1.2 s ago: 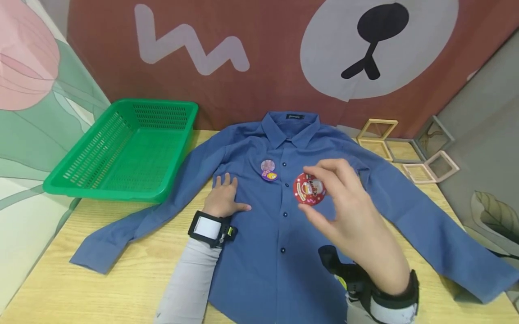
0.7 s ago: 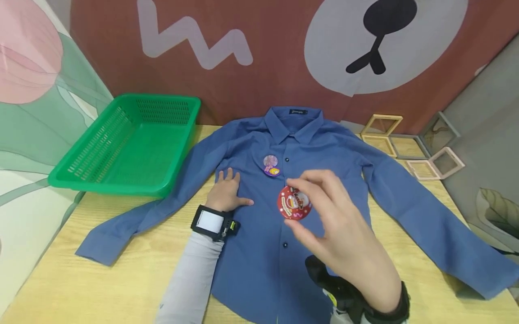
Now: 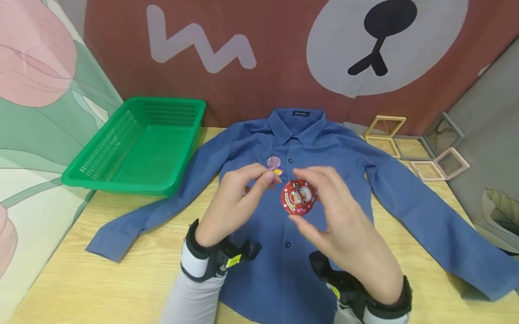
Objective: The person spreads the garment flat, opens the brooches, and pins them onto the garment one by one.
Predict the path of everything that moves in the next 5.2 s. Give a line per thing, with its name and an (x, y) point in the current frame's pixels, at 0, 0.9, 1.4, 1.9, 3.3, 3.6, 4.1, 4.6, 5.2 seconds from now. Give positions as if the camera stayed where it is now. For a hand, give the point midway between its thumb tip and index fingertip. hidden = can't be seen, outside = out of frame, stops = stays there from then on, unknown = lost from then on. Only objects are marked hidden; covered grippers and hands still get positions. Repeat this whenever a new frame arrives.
round red badge with white back: (298, 197) (293, 190) (294, 177) (285, 174) (279, 176) (276, 182) (278, 177) (285, 172) (287, 173)
left hand: (279, 180) (286, 192) (288, 186) (289, 186) (277, 176) (277, 173) (274, 173) (280, 171) (284, 167)
right hand: (294, 197) (301, 180) (303, 175) (293, 179) (284, 188) (281, 190) (285, 182) (295, 170) (289, 172)

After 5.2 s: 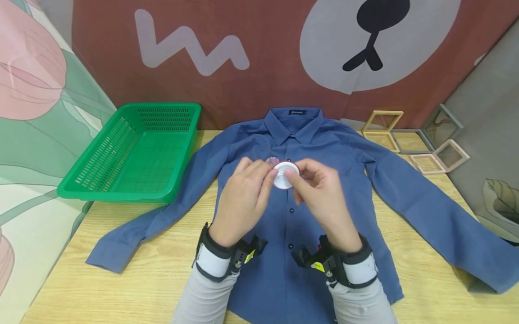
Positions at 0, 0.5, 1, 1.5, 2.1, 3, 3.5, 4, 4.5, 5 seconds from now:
round red badge with white back: (285, 175) (287, 175) (288, 171) (284, 171) (272, 163) (268, 183) (264, 183) (265, 182) stops
left hand: (281, 169) (282, 169) (287, 171) (286, 172) (274, 162) (272, 185) (269, 184) (272, 180) stops
right hand: (287, 174) (288, 174) (292, 168) (288, 167) (282, 168) (278, 186) (278, 188) (279, 184) stops

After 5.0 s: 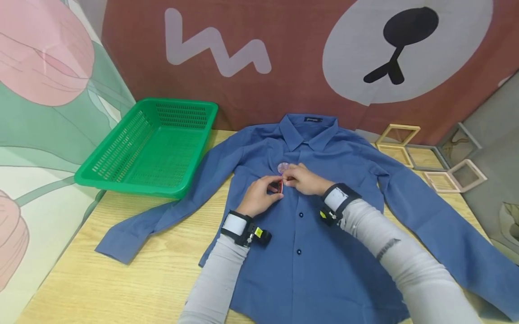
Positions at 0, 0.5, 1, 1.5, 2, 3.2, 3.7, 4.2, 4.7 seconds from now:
right hand: (289, 186) (288, 186) (286, 186) (285, 186) (286, 192) (300, 210) (294, 195) stops

